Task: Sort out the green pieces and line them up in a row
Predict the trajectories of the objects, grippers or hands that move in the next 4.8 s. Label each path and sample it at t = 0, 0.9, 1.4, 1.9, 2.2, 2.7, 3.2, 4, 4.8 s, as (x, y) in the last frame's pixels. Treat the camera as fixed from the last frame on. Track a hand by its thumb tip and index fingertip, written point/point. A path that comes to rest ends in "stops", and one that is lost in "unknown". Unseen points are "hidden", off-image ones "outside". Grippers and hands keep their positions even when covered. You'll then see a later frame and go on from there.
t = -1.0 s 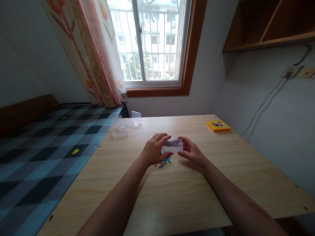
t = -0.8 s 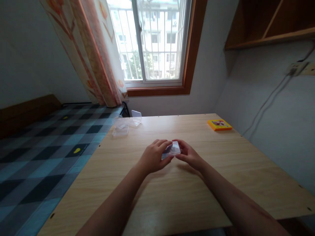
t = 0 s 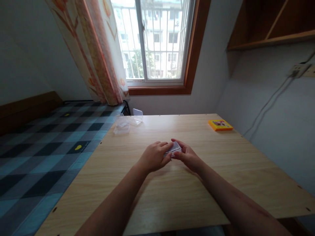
clear plastic hinged box: (173, 149) (171, 150) (176, 144) (171, 148) (167, 148) (156, 153) (157, 151) (169, 141) (141, 136)
pile of blue, yellow and brown pieces: (163, 159) (163, 159) (165, 155) (168, 154) (168, 154) hidden hidden (168, 159) (164, 156)
left hand: (171, 154)/(175, 147) (154, 137)/(158, 132) (170, 159)/(165, 145) (173, 160)/(166, 145) (173, 159)/(166, 146) (170, 161)/(169, 148) (171, 159)/(172, 152) (169, 154)/(169, 154) (141, 141)/(143, 138)
right hand: (174, 154)/(171, 140) (178, 159)/(173, 138) (179, 152)/(179, 133) (177, 156)/(170, 137) (176, 158)/(165, 141) (169, 163)/(157, 160) (176, 158)/(162, 158) (174, 155)/(174, 135) (184, 142)/(182, 136)

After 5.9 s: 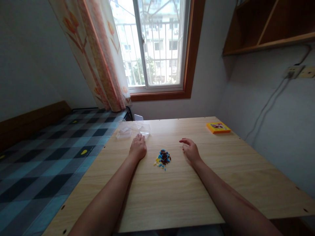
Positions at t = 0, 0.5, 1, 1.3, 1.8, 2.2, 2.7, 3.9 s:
yellow-orange plastic case: (218, 128) (218, 128) (218, 128) (218, 128) (218, 128) (213, 128) (181, 137) (177, 141)
pile of blue, yellow and brown pieces: (163, 159) (163, 159) (163, 159) (163, 159) (163, 159) (163, 159) (167, 159) (169, 174)
left hand: (144, 142)/(144, 136) (146, 140)/(144, 134) (145, 138)/(144, 131) (148, 139)/(149, 137) (149, 140)/(150, 142) (157, 144)/(161, 144) (171, 164)/(174, 154) (164, 146)/(163, 137)

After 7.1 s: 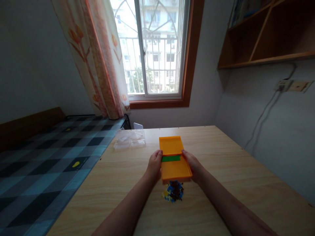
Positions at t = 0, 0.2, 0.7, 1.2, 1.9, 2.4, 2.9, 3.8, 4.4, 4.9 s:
yellow-orange plastic case: (174, 158) (175, 158) (181, 154) (181, 152) (182, 150) (180, 148) (176, 146) (167, 147) (166, 148) (162, 153)
bunch of small green pieces: (171, 159) (172, 158) (177, 154) (179, 153) (180, 152) (180, 165) (179, 164) (174, 167) (171, 174) (171, 177)
left hand: (163, 150)/(166, 152) (164, 150)/(166, 153) (167, 156)/(169, 155) (176, 175)/(175, 160) (176, 172)/(173, 159) stops
right hand: (180, 150)/(175, 151) (180, 151)/(176, 151) (187, 146)/(185, 148) (189, 146)/(185, 148) (189, 145)/(187, 150) (187, 144)/(187, 150) (182, 141)/(181, 147) (170, 143)/(173, 148) (168, 144)/(171, 148) (168, 151)/(171, 155)

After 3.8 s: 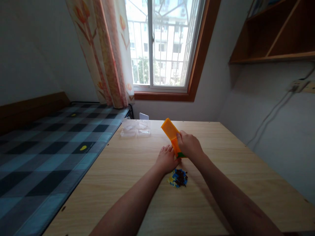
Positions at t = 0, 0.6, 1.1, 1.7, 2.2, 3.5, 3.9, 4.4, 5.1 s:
yellow-orange plastic case: (174, 138) (172, 138) (169, 142) (170, 152) (206, 135) (181, 148) (163, 141) (128, 144) (133, 144)
bunch of small green pieces: (181, 155) (178, 162) (179, 164) (181, 162) stops
left hand: (180, 159)/(178, 150) (180, 160)/(178, 150) (181, 160)/(179, 149) (181, 157)/(181, 152) (179, 154)/(182, 154) (169, 144)/(172, 144) (152, 139)/(154, 136) (119, 146)/(119, 143) (135, 155)/(131, 144)
right hand: (178, 134)/(179, 139) (175, 134)/(177, 138) (175, 141)/(177, 144) (186, 154)/(181, 150) (216, 136)/(211, 138) (195, 149)/(190, 141) (201, 141)/(195, 142) (199, 141)/(194, 146) (194, 142)/(188, 140)

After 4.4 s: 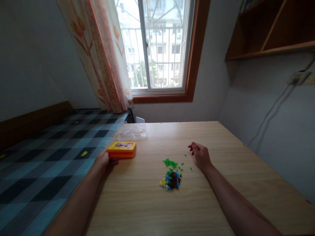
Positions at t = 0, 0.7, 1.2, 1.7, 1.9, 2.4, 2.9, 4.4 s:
pile of blue, yellow and brown pieces: (171, 181) (171, 181) (171, 181) (176, 180) (178, 174) (177, 172) (179, 174) (177, 168)
bunch of small green pieces: (171, 163) (171, 163) (172, 162) (179, 166) (181, 167) (178, 167) (180, 171) (180, 167)
left hand: (114, 151)/(115, 148) (130, 160)/(127, 149) (134, 156)/(132, 146) (185, 193)/(181, 163) (183, 182)/(177, 157) (182, 179)/(180, 159) (184, 178)/(184, 165) (174, 168)/(178, 168)
right hand: (192, 143)/(189, 148) (188, 144)/(183, 142) (174, 156)/(169, 147) (191, 142)/(189, 139) (185, 146)/(182, 142) (184, 148)/(181, 145) (193, 146)/(191, 143) (187, 149)/(183, 145)

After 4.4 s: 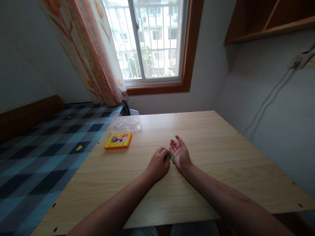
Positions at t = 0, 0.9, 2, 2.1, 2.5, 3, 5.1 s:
pile of blue, yellow and brown pieces: (170, 159) hidden hidden hidden hidden hidden (106, 167)
left hand: (167, 159)/(171, 158) (175, 162)/(175, 162) (174, 160)/(172, 161) stops
right hand: (180, 140)/(176, 136) (188, 134)/(185, 133) (185, 135)/(182, 134) (184, 135)/(182, 134) (182, 138)/(182, 135) (180, 143)/(180, 136) (96, 175)/(98, 166)

